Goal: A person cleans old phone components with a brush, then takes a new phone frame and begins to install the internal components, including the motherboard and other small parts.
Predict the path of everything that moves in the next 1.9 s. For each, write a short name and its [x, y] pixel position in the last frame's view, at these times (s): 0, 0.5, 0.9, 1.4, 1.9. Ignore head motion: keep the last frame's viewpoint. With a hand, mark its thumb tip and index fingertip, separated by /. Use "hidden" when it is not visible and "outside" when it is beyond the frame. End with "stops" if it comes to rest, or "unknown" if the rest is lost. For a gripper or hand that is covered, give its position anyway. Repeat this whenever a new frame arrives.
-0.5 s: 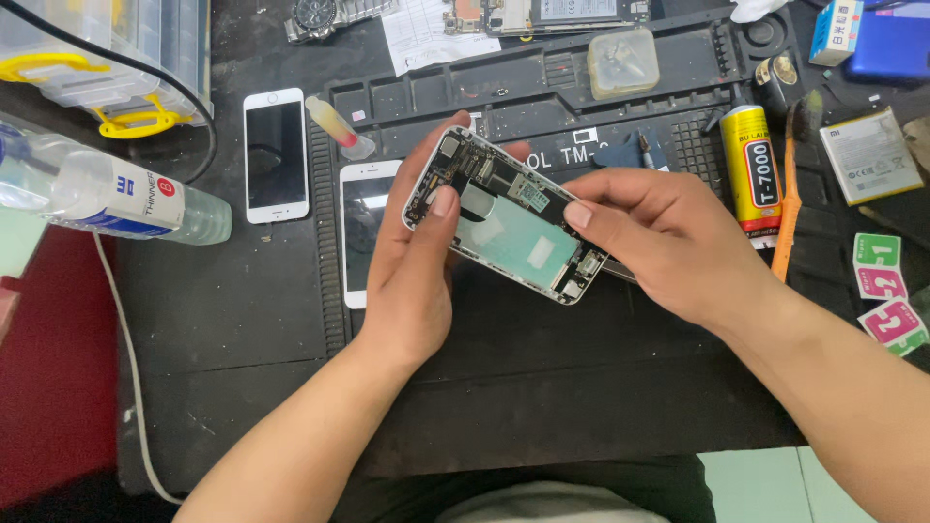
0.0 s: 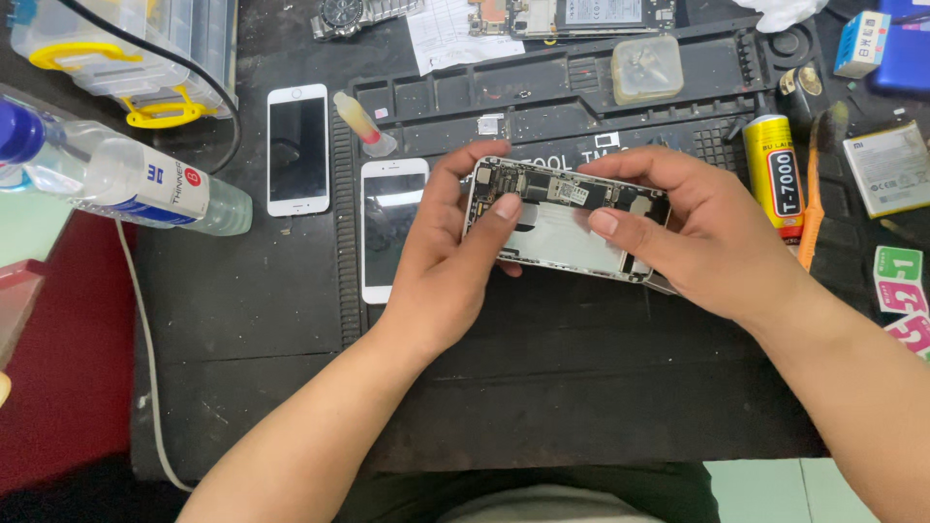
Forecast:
open phone frame with internal components: [564, 221] [552, 242] [549, 306] [536, 320] [557, 286]
metal tweezers: [657, 285] [666, 296] [673, 305] [729, 257] [776, 210]
left hand: [513, 214]/[508, 161] [554, 307]/[538, 173] [531, 367]/[545, 267] [530, 383]/[524, 313] [550, 337]/[548, 281]
right hand: [600, 224]/[588, 183] [568, 238]/[564, 209] [617, 249]/[585, 208] [684, 245]/[688, 217] [715, 210]/[750, 170]

